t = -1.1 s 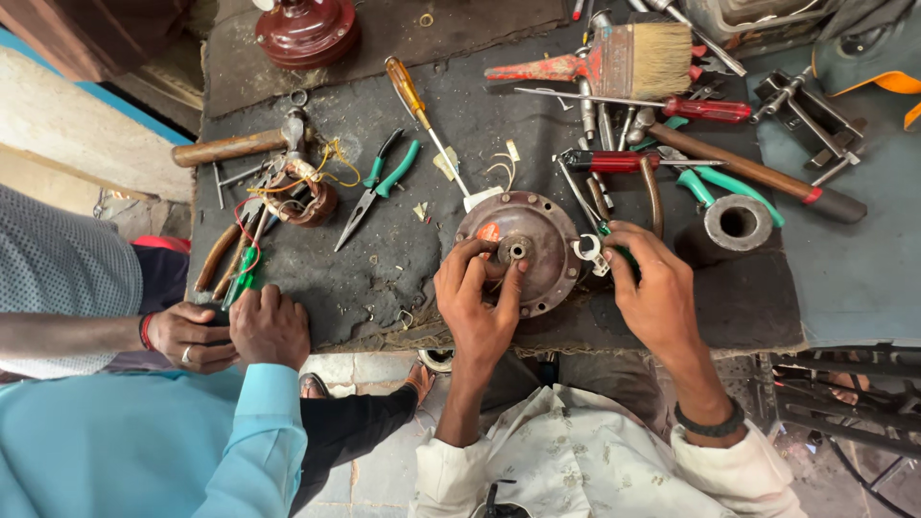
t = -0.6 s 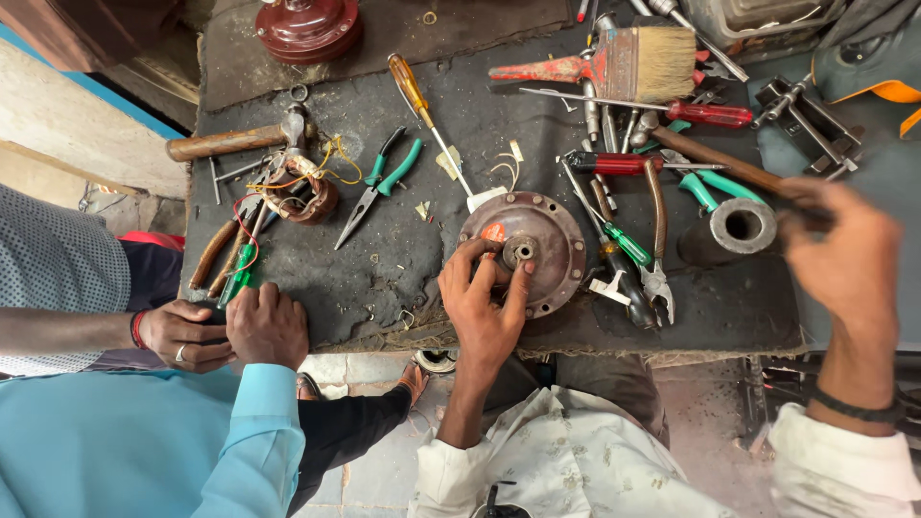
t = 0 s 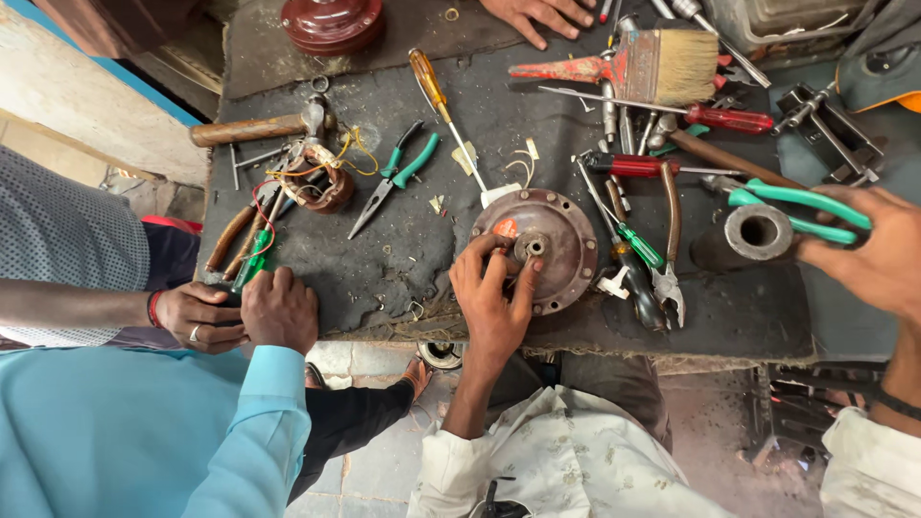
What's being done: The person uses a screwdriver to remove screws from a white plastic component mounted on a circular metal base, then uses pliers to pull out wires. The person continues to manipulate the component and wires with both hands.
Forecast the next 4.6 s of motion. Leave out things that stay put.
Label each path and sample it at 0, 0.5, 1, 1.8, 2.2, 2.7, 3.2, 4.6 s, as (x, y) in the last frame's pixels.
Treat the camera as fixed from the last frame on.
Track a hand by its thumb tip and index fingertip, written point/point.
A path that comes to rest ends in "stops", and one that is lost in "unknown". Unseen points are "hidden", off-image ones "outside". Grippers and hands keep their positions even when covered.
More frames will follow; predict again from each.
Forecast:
green-handled cutting pliers: (770, 200) (782, 222) (873, 213) (618, 286) (596, 279) (585, 264) stops
left hand: (536, 264)/(515, 272) (528, 269)/(518, 264) (534, 258)/(530, 236) (532, 268)/(521, 263) (535, 270)/(520, 266) (542, 275)/(527, 267) (544, 277)/(531, 273) (543, 278)/(530, 275)
right hand: (795, 252)/(811, 199) (778, 267)/(809, 217) (842, 279)/(879, 256) (610, 341)/(589, 293) (619, 298)/(598, 259) (609, 281)/(599, 247) (586, 279)/(598, 267) (571, 288)/(611, 293)

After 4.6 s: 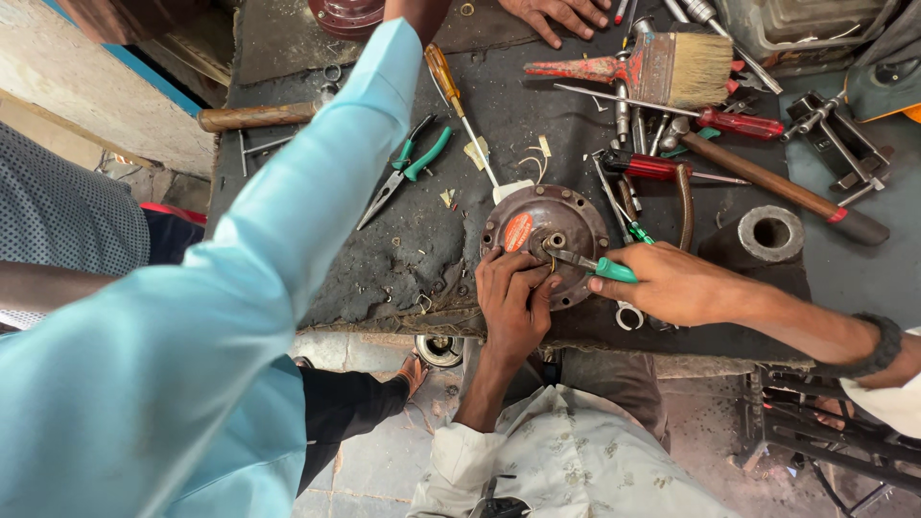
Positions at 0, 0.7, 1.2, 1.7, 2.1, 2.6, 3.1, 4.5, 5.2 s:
round brown metal motor housing: (547, 246) (547, 246) (547, 246) (547, 246) (547, 246) (547, 246) (547, 246) (519, 237) (540, 239)
green-handled cutting pliers: (602, 266) (601, 271) (637, 204) (612, 206) (617, 212) stops
short bunch of thin wires: (551, 263) (555, 271) (506, 243) (460, 218) stops
left hand: (558, 277)/(545, 272) (560, 283)/(547, 282) (501, 247)/(489, 252) (515, 248)/(507, 211) (542, 259)/(543, 231) (546, 258)/(543, 235) (580, 261)/(526, 178) (501, 248)/(451, 169) (549, 204)/(531, 165)
right hand: (586, 287)/(623, 295) (586, 287)/(615, 289) (638, 249)/(640, 202) (616, 250)/(618, 205) (617, 288)/(616, 250) (618, 303)/(614, 269) (766, 228)/(778, 208) (551, 210)/(542, 219) (596, 223)/(574, 232)

